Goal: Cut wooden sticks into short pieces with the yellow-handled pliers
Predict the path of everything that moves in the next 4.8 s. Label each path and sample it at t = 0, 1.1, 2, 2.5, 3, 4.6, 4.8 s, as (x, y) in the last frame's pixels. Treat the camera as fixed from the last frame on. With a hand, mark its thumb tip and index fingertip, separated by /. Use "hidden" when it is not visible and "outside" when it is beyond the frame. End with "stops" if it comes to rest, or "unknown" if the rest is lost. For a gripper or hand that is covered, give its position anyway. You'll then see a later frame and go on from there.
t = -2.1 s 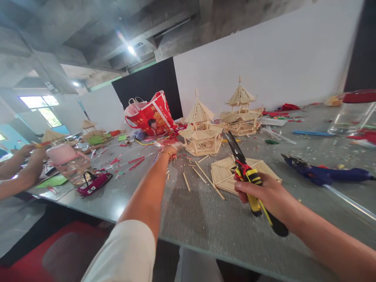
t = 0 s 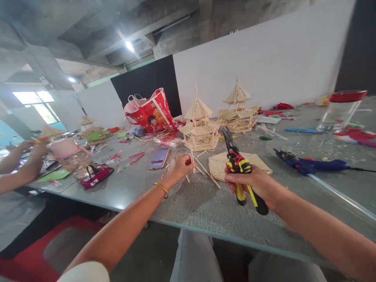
yellow-handled pliers: (238, 166) (232, 166) (225, 174) (237, 164) stops
bunch of short wooden sticks: (192, 161) (185, 157) (187, 163) (184, 161) (188, 159) (193, 162) (193, 162)
left hand: (195, 164)/(192, 167) (185, 156)/(186, 156) (190, 164)/(189, 162) (186, 161)/(186, 160) (192, 164)/(191, 165) (195, 165)/(196, 167) (196, 166)/(195, 167)
right hand: (223, 175)/(227, 174) (234, 175)/(231, 159) (235, 182)/(227, 169) (237, 173)/(235, 166) (236, 174)/(235, 165) (235, 176)/(236, 171) (235, 176)/(236, 170)

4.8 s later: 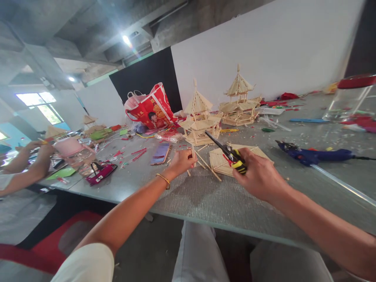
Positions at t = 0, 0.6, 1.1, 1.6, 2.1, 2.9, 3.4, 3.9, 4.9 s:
yellow-handled pliers: (234, 159) (236, 157) (226, 167) (225, 172) (224, 173) (220, 177) (222, 179) (227, 181) (233, 166)
bunch of short wooden sticks: (193, 157) (191, 166) (188, 167) (193, 166) (190, 166) (175, 176) (179, 178) (177, 175) (182, 166)
left hand: (196, 160)/(196, 161) (196, 171)/(193, 170) (190, 176)/(188, 175) (195, 174)/(193, 176) (189, 172)/(186, 175) (180, 178)/(180, 182) (186, 180)/(181, 184) (179, 176)/(184, 180) (186, 168)/(182, 173)
right hand: (235, 169)/(235, 162) (237, 167)/(237, 158) (231, 177)/(229, 170) (231, 180)/(226, 174) (231, 181)/(223, 178) (228, 192)/(224, 189) (231, 197)/(229, 195) (232, 196)/(227, 191) (225, 177)/(221, 176)

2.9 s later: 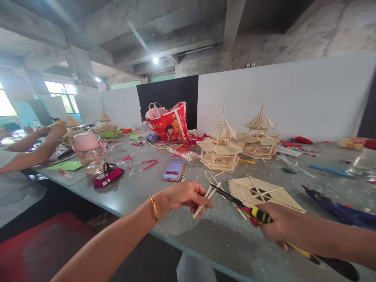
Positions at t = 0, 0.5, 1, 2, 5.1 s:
yellow-handled pliers: (256, 214) (258, 217) (266, 221) (280, 206) hidden
bunch of short wooden sticks: (205, 200) (207, 203) (211, 201) (206, 188) (207, 171)
left hand: (214, 205)/(209, 209) (215, 208)/(209, 211) (216, 203)/(218, 208) (209, 192)/(205, 196) (204, 172)/(203, 177)
right hand: (269, 237)/(263, 231) (273, 244)/(269, 240) (275, 243)/(264, 234) (272, 218)/(260, 214) unknown

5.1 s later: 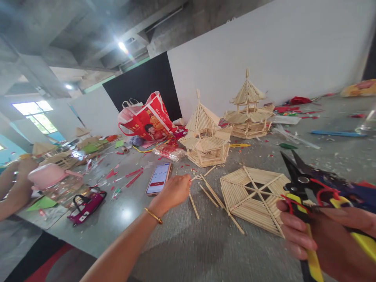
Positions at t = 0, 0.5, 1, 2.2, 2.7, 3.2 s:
yellow-handled pliers: hidden (307, 201) (313, 204) hidden (314, 206) hidden
bunch of short wooden sticks: (193, 179) (201, 171) (200, 172) hidden hidden hidden
long wooden stick: (223, 205) (223, 205) (223, 205) (223, 205) (222, 198) (222, 207)
left hand: (189, 181)/(190, 187) (197, 177)/(197, 178) (196, 176)/(195, 177) (207, 193)/(202, 192) (244, 241)/(232, 238) (204, 208)/(201, 211)

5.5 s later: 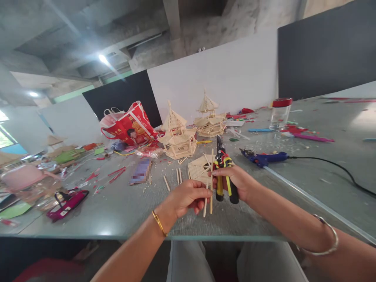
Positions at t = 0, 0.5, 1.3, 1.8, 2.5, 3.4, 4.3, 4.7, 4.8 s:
yellow-handled pliers: (223, 165) (220, 163) (215, 168) (214, 169) (212, 173) (220, 168) stops
long wooden stick: (211, 182) (208, 179) (189, 168) (185, 168) (172, 158) (167, 160) (169, 166) stops
left hand: (213, 194)/(208, 198) (214, 193)/(207, 198) (197, 172)/(198, 175) (191, 172)/(192, 171) (188, 169)/(186, 171) (174, 173)/(173, 175) stops
right hand: (211, 174)/(212, 174) (206, 176)/(209, 174) (206, 181)/(206, 176) (206, 182)/(204, 178) (202, 186)/(204, 183) (208, 179)/(209, 175) stops

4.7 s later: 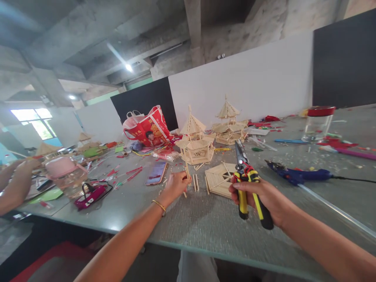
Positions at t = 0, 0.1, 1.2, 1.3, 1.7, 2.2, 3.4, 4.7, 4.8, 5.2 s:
yellow-handled pliers: (247, 178) (248, 178) (244, 180) (243, 180) (238, 182) (244, 180) (242, 185) (242, 186) (241, 185) (236, 184)
long wooden stick: (187, 169) (187, 169) (181, 170) (184, 173) (213, 187) (216, 164) (207, 168) (188, 164) (188, 166) (185, 163)
left hand: (190, 179)/(191, 182) (190, 179)/(191, 182) (194, 183)/(191, 183) (197, 186)/(194, 187) (225, 192)/(220, 193) (237, 185)/(231, 186) (219, 177)/(217, 178) (190, 177)/(190, 179) stops
right hand: (232, 186)/(234, 182) (232, 186)/(234, 181) (230, 191)/(232, 188) (229, 192)/(231, 188) (224, 197)/(227, 195) (226, 193)/(231, 195) (229, 193)/(233, 185) (232, 192)/(234, 185) (233, 191)/(235, 186) (230, 190)/(231, 187)

